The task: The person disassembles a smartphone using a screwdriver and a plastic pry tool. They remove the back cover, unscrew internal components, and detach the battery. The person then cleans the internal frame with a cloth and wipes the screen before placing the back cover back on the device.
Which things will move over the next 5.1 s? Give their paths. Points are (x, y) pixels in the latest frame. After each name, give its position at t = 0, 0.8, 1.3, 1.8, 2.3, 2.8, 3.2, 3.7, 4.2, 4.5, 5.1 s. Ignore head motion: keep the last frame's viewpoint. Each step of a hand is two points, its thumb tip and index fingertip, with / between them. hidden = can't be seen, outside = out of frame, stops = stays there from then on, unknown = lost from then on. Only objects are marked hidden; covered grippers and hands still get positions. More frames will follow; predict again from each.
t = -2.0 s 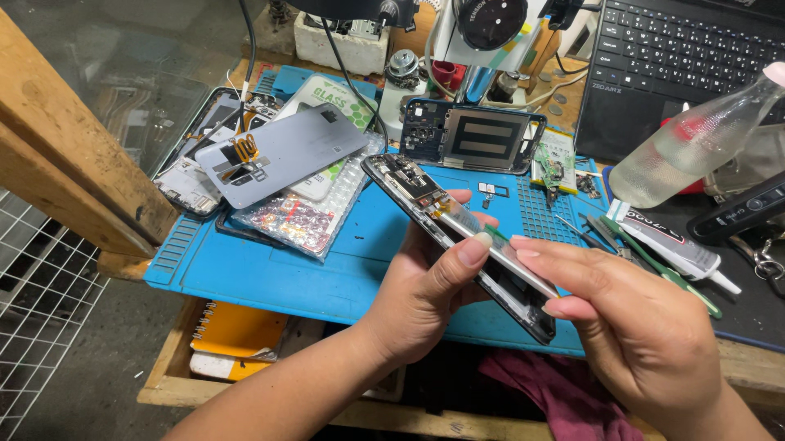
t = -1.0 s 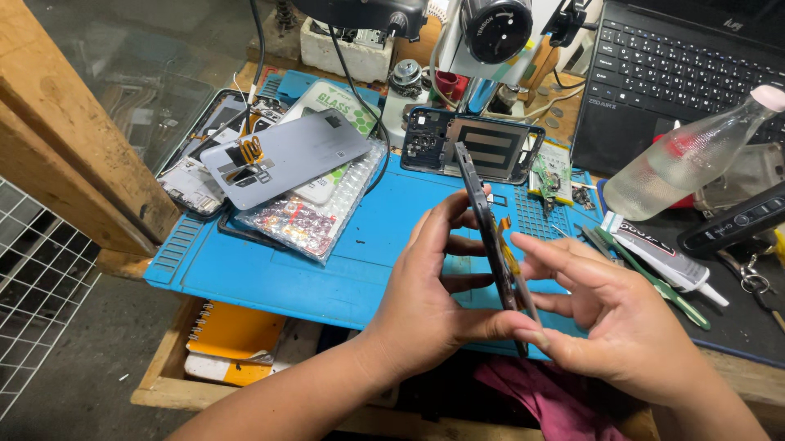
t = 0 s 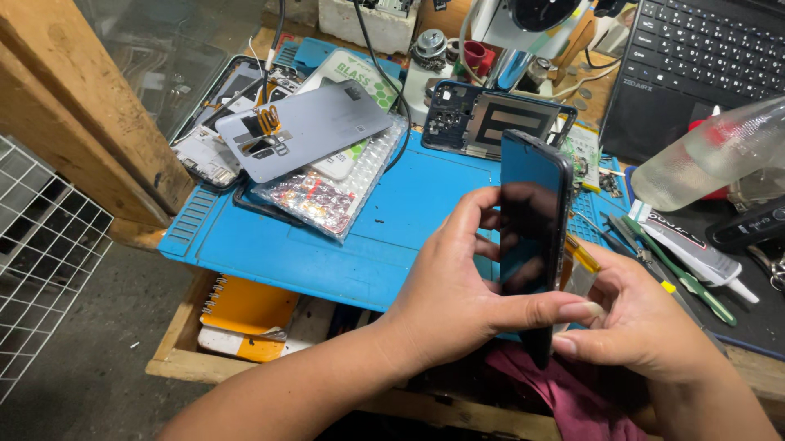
opened black smartphone: (535, 243) (537, 248) (531, 244) (539, 272) (579, 320) (596, 344) (607, 353) (626, 359) (630, 371) (623, 378) hidden
silver phone battery with yellow edges and green tab: (579, 269) (582, 275) (577, 268) (577, 287) (607, 319) (629, 345) (635, 347) (657, 351) (663, 351) (659, 361) hidden
left hand: (586, 310)/(527, 198) (581, 308)/(535, 206) (567, 295)/(526, 195) (559, 301)/(509, 155) (610, 358)/(604, 281) (617, 397)/(638, 367) (623, 403)/(621, 339) (641, 411)/(646, 351) (639, 410)/(604, 340) (617, 394)/(588, 339) (597, 375)/(592, 346)
right hand: (572, 341)/(539, 249) (564, 341)/(542, 243) (564, 336)/(539, 248) (590, 355)/(551, 260) (610, 375)/(558, 264) (615, 381)/(572, 275) (625, 385)/(575, 283) (635, 382)/(581, 299) (654, 389)/(587, 265) (644, 393)/(586, 269) (635, 381)/(583, 277)

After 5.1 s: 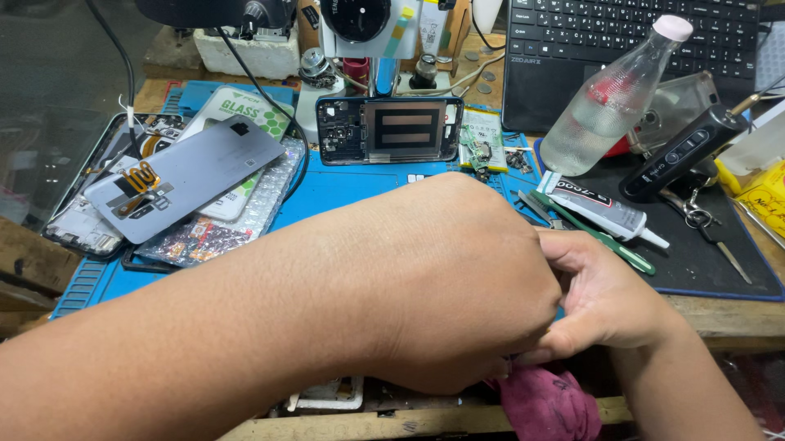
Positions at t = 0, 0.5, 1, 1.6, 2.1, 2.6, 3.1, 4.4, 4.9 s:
opened black smartphone: hidden hidden (473, 349) (427, 358) (425, 345) (439, 334) (438, 359) (386, 288) (399, 282)
silver phone battery with yellow edges and green tab: hidden hidden (509, 330) (463, 324) (449, 324) (457, 316) (443, 317) (410, 278) (416, 275)
left hand: (475, 362)/(468, 334) (473, 359)/(469, 332) (456, 375)/(450, 344) (395, 410)/(411, 372) (419, 407)/(403, 387) (424, 410)/(402, 398) (411, 400)/(395, 388) (399, 317)/(402, 230) (404, 311)/(415, 246)
right hand: (534, 352)/(483, 261) (531, 351)/(484, 266) (530, 382)/(469, 257) (498, 403)/(448, 262) (480, 369)/(433, 282) (492, 358)/(453, 274) (505, 347)/(465, 251) (440, 320)/(425, 246) (530, 310)/(519, 286)

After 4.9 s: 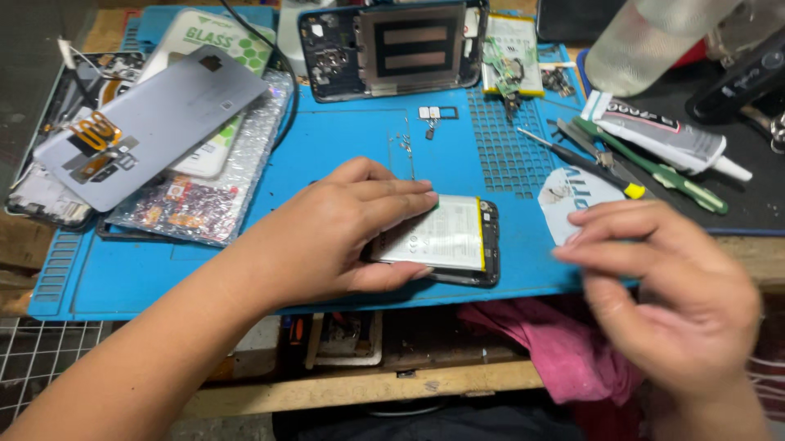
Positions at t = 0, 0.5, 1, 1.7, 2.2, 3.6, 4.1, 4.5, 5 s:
opened black smartphone: (411, 241) (416, 231) (409, 231) (403, 231) (404, 233) (395, 235) (391, 235) (392, 235) (400, 243)
silver phone battery with yellow edges and green tab: (432, 233) (435, 229) (436, 228) (443, 231) (443, 233) (433, 234) (436, 229) (439, 225) (427, 212)
left hand: (419, 276)/(429, 197) (423, 276)/(429, 201) (440, 277)/(449, 203) (450, 270)/(474, 195) (452, 269)/(477, 183) (451, 285)/(474, 244) (450, 284)/(474, 226) (451, 282)/(472, 226) (442, 261)/(470, 200)
right hand: (576, 272)/(563, 243) (463, 322)/(467, 271) (448, 314)/(453, 273) (447, 312)/(451, 273) (444, 311)/(447, 269) (430, 320)/(447, 296) (420, 321)/(445, 290) (418, 318)/(443, 290) (416, 319)/(419, 256)

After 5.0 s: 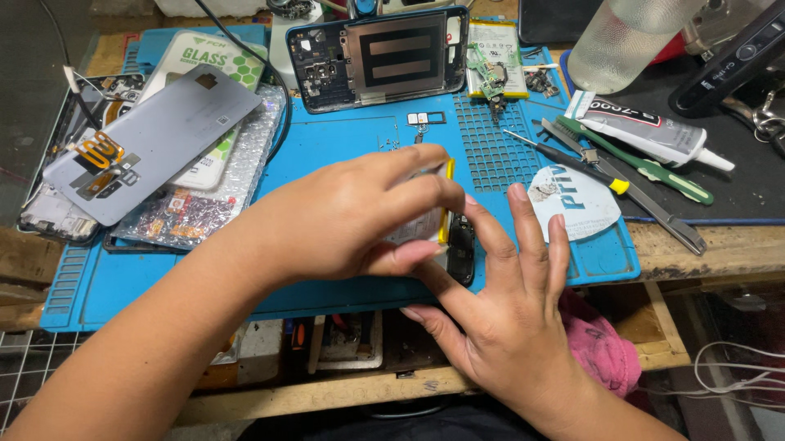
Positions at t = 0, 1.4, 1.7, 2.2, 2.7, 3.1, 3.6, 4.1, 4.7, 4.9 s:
opened black smartphone: (390, 239) (380, 252) (372, 250) (372, 250) (372, 250) (357, 235) (363, 235) (345, 238) (339, 231) (327, 234)
silver phone battery with yellow edges and green tab: (415, 208) (399, 211) (367, 159) (358, 180) (437, 269) (558, 154) (505, 169) (516, 173) stops
left hand: (431, 255)/(455, 195) (397, 255)/(456, 200) (363, 206)/(406, 105) (303, 114)/(406, 100) (375, 223)/(450, 202) (317, 288)/(310, 162) (311, 283)/(313, 159) (313, 289)/(280, 132) (315, 298)/(261, 135) (315, 299)/(252, 136)
right hand: (410, 313)/(410, 251) (384, 337)/(393, 254) (439, 347)/(458, 226) (492, 267)/(498, 194) (467, 347)/(430, 311) (567, 127)/(606, 19) (480, 159)/(479, 108) (414, 259)/(387, 221) (349, 276)/(331, 241) (338, 283)/(316, 238)

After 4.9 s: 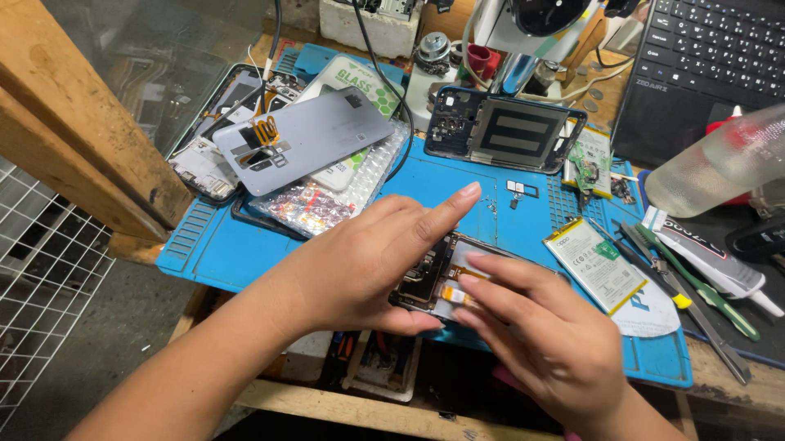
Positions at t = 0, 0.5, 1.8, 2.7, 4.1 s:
opened black smartphone: (466, 277) (484, 297) (577, 311) (563, 335) (560, 335)
left hand: (431, 330)/(473, 189) (444, 348)/(494, 214) (583, 386)/(579, 307) (532, 320)/(542, 335) (507, 310)/(510, 339)
right hand: (464, 323)/(468, 279) (481, 355)/(490, 294) (657, 326)/(539, 294) (633, 339)/(535, 309) (633, 361)/(530, 315)

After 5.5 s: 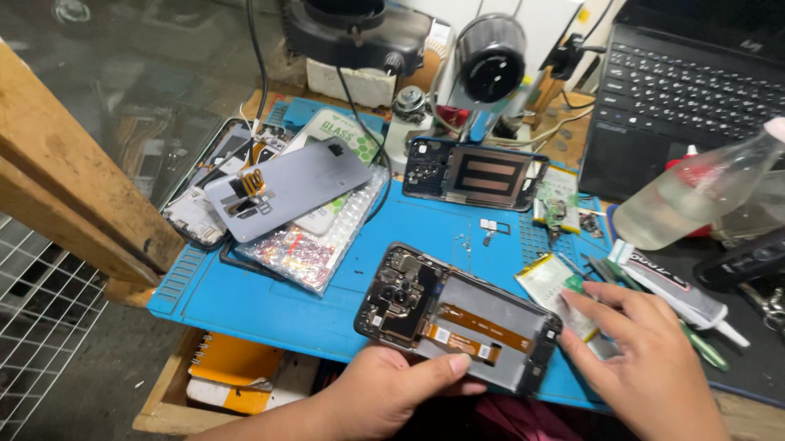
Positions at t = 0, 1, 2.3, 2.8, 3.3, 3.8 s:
opened black smartphone: (457, 320) (455, 317) (453, 314) (453, 313) (454, 317) (435, 298)
left hand: (458, 357)/(479, 330) (467, 368)/(488, 351) (450, 368)/(479, 328) (453, 370)/(478, 342) (481, 398)/(449, 253) (460, 373)/(430, 244)
right hand: (566, 335)/(571, 291) (486, 376)/(474, 345) (542, 346)/(563, 266) outside/(538, 276) (493, 416)/(489, 315) (481, 405)/(487, 344)

